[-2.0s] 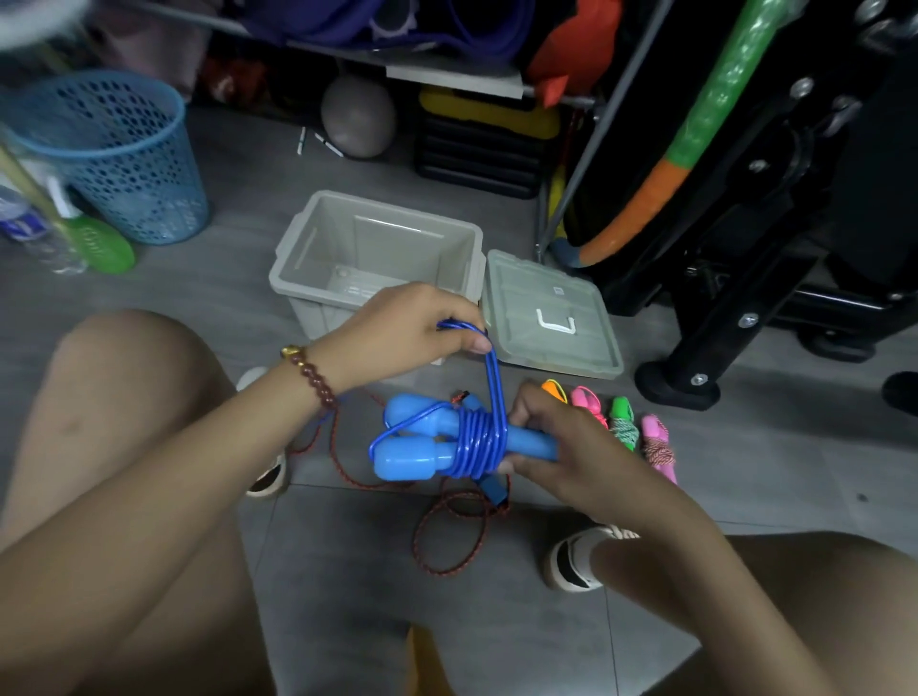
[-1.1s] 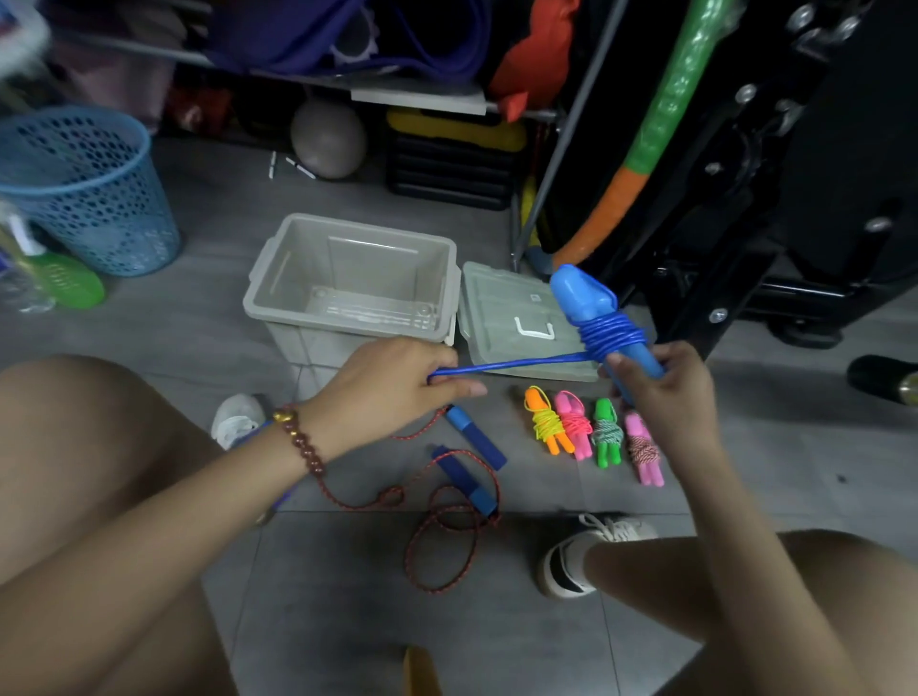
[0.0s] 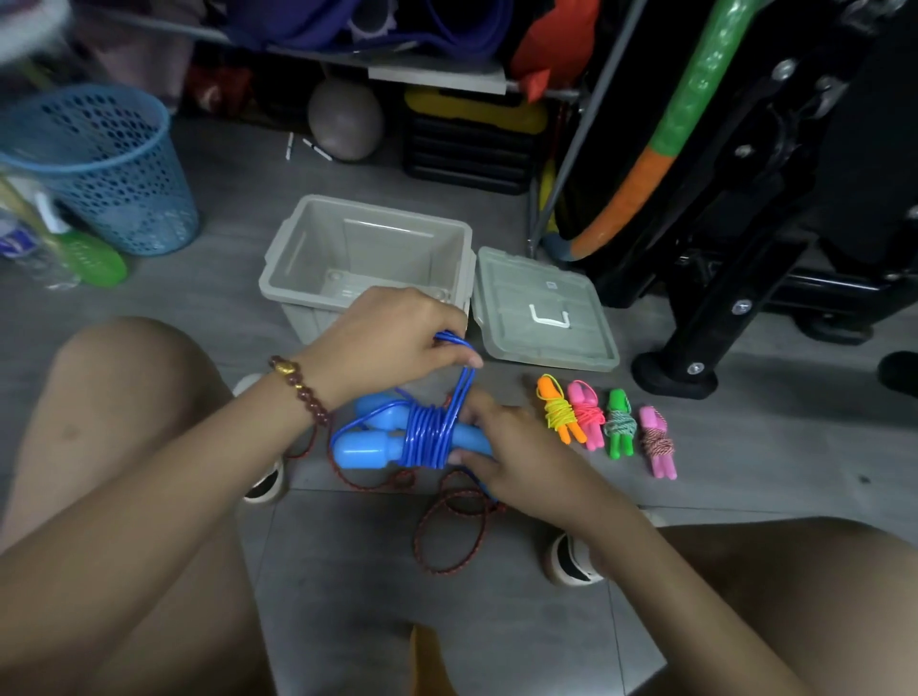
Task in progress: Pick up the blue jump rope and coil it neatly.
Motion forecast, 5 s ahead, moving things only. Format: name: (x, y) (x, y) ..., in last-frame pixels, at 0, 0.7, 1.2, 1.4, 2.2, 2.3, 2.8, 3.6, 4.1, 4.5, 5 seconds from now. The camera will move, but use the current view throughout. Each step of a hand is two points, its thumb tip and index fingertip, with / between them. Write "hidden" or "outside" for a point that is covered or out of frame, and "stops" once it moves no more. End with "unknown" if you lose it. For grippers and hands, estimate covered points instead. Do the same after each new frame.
blue plastic jump rope: (420, 438) (606, 289) (559, 313) (532, 320) (504, 383) (532, 343) (548, 306) (494, 331) (492, 322) (502, 299) (518, 348)
left hand: (489, 350)/(452, 344) (451, 318)/(441, 345) (521, 360)/(458, 375) (510, 361)/(465, 363) (464, 356)/(464, 352) (462, 335)/(458, 348) (495, 320)/(469, 363) (495, 362)/(476, 343) (482, 314)/(474, 294) (521, 322)/(478, 299) (510, 355)/(485, 328)
right hand: (447, 448)/(457, 419) (603, 318)/(614, 327) (575, 345)/(601, 345) (555, 350)/(576, 345) (523, 428)/(545, 401) (539, 392)/(546, 375) (558, 342)/(590, 346) (528, 403)/(532, 366) (523, 390)/(511, 367) (542, 376)/(527, 350) (532, 354)/(516, 303)

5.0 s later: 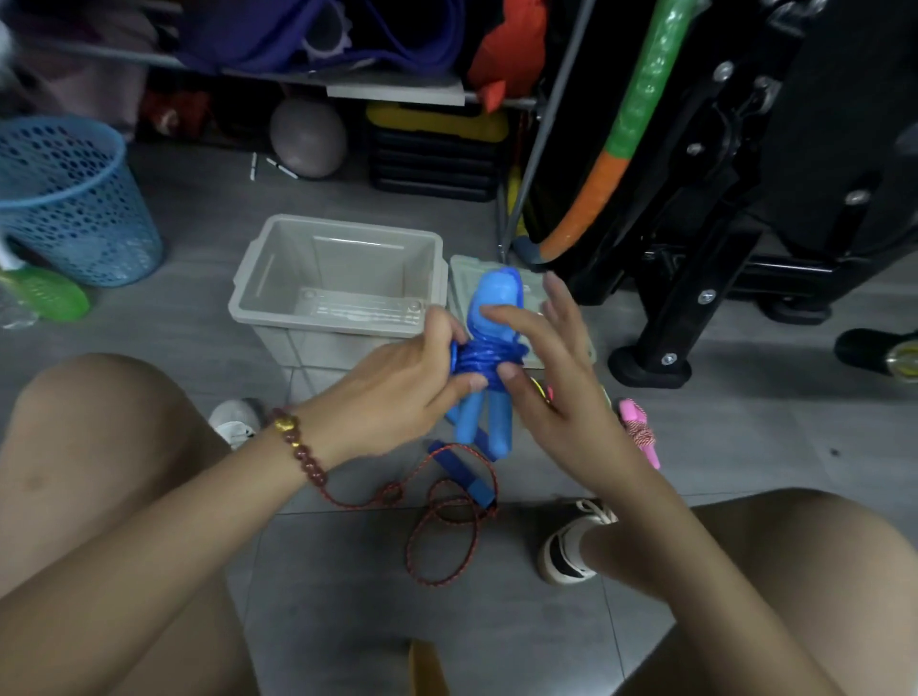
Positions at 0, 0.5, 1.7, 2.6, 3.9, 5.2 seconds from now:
blue plastic jump rope: (489, 356) (502, 375) (482, 369) (501, 377) (490, 370) (495, 371)
left hand: (482, 364)/(455, 338) (454, 402)/(476, 374) (466, 346)/(474, 317) (484, 361)/(487, 355) (461, 345)/(479, 339) (510, 335)/(484, 350)
right hand: (503, 361)/(483, 312) (495, 388)/(483, 323) (477, 379)/(486, 312) (504, 389)/(499, 305) (494, 366)/(497, 346) (503, 353)/(505, 344)

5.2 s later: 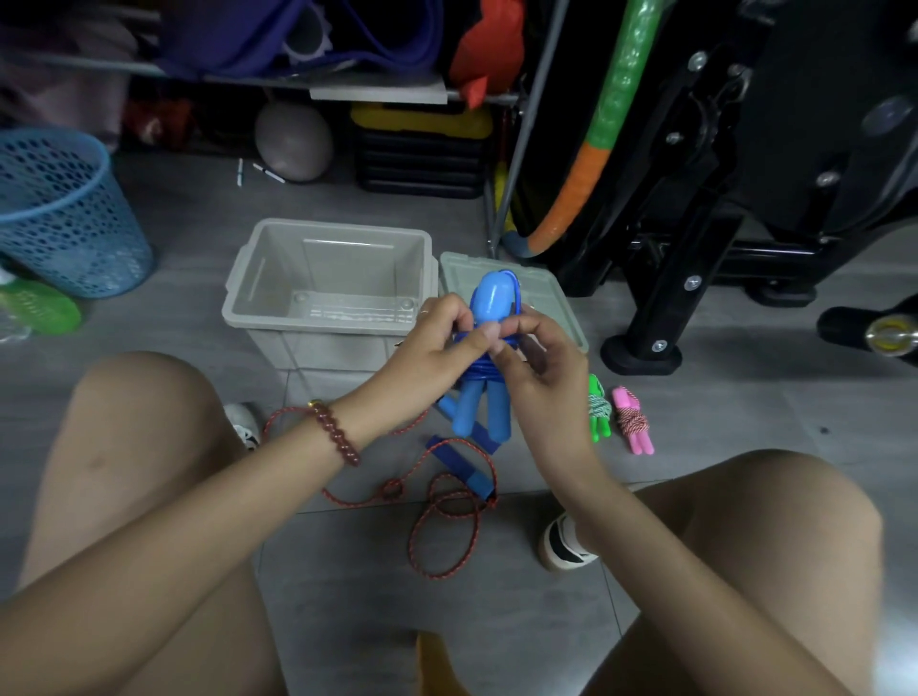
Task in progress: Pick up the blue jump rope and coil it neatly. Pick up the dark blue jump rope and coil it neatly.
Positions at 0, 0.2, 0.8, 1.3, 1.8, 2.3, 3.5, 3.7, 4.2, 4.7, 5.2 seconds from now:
blue plastic jump rope: (485, 359) (492, 349) (499, 339) (518, 353) (597, 384) (586, 391) (589, 399) stops
dark blue jump rope with red cord: (459, 464) (459, 464) (459, 464) (459, 464) (459, 464) (459, 464) (455, 422) (420, 416) (388, 423) (469, 350) (495, 311)
left hand: (497, 322)/(472, 337) (498, 323)/(485, 323) (475, 321)/(456, 354) (507, 351)/(474, 377) (558, 357)/(565, 353) (478, 376)/(495, 379) (458, 428)/(455, 411) (405, 431)/(405, 413) (370, 418)/(373, 392) (406, 379)/(427, 343) (419, 320)/(429, 293)
right hand: (490, 339)/(491, 330) (502, 332)/(504, 316) (471, 386)/(494, 294) (500, 390)/(529, 307) (601, 399)/(620, 380) (580, 412)/(600, 386) (452, 413)/(451, 428) (497, 393)/(491, 408) (478, 439)/(489, 425) (480, 343)/(497, 328) (510, 329)/(518, 301)

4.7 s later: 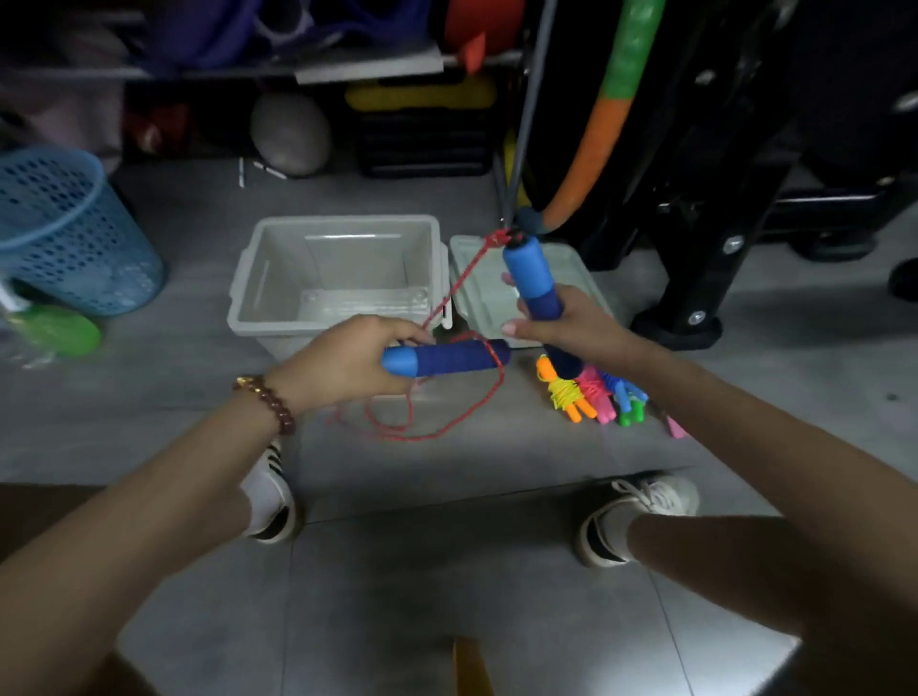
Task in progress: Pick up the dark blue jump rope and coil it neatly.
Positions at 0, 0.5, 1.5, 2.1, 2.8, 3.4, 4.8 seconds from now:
dark blue jump rope with red cord: (488, 342) (512, 302) (502, 267) (467, 264) (429, 259) (423, 255) (428, 263)
left hand: (415, 385)/(437, 341) (416, 326)/(424, 292) (465, 309)/(456, 277) (425, 271)/(393, 248) (415, 270)/(389, 242) (382, 249)/(360, 234) (417, 274)/(393, 244)
right hand: (497, 338)/(515, 317) (529, 325)/(536, 291) (544, 297)/(528, 250) (545, 249)/(591, 140) (438, 277)/(451, 276) (483, 235)/(482, 247) (438, 279)/(436, 244)

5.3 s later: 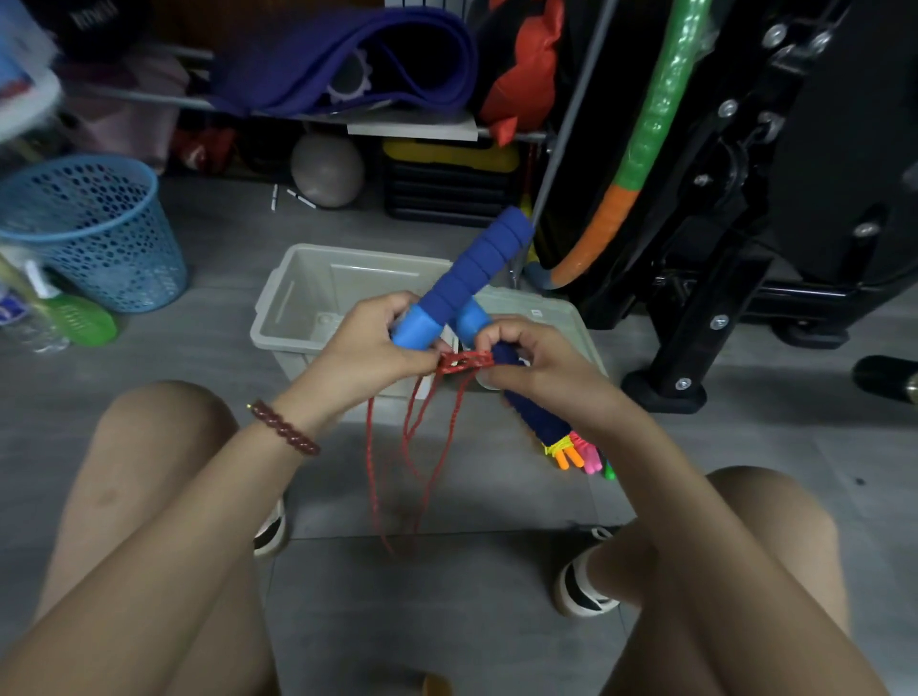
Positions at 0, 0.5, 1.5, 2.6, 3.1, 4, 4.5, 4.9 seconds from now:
dark blue jump rope with red cord: (463, 337) (472, 319) (444, 348) (440, 348) (431, 339) (486, 381) (453, 374) (441, 364)
left hand: (444, 357)/(442, 325) (413, 339)/(425, 321) (468, 378)/(464, 366) (451, 365)/(450, 355) (433, 357)/(431, 351) (474, 415)/(479, 408) (471, 397)/(467, 391) (454, 370)/(458, 360)
right hand: (471, 372)/(475, 363) (567, 269)/(550, 293) (471, 386)/(467, 350) (526, 318)/(518, 339) (702, 275)/(689, 284) (623, 271)/(612, 291) (492, 396)/(494, 363) (503, 347)/(499, 356)

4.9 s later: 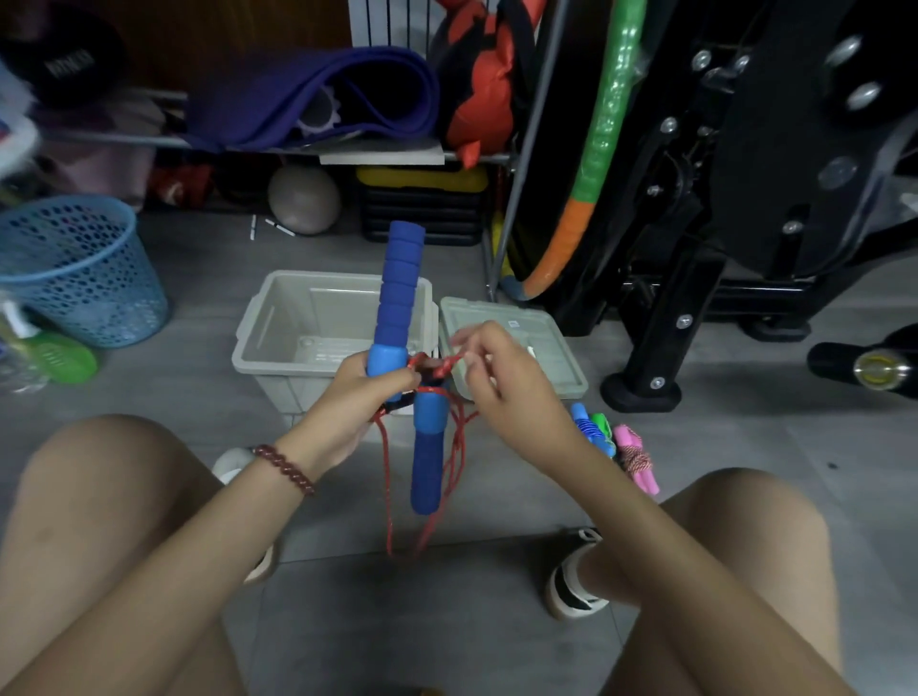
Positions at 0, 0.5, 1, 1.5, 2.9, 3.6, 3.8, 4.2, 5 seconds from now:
dark blue jump rope with red cord: (409, 370) (449, 370) (431, 345) (427, 338) (394, 440) (506, 332) (516, 332) (485, 454) (486, 394)
left hand: (423, 376)/(425, 366) (428, 389)/(398, 372) (456, 373)/(431, 353) (432, 325)/(440, 337) (385, 481)/(397, 459) (396, 339)/(399, 381) (431, 355)/(422, 392) (451, 426)/(454, 425) (456, 399)/(462, 380)
right hand: (464, 351)/(460, 359) (544, 310)/(536, 313) (510, 325)/(530, 277) (468, 377)/(448, 330) (433, 433)/(409, 381) (472, 356)/(492, 361) (491, 361)/(484, 356) (496, 514)/(495, 506) (504, 419)/(525, 399)

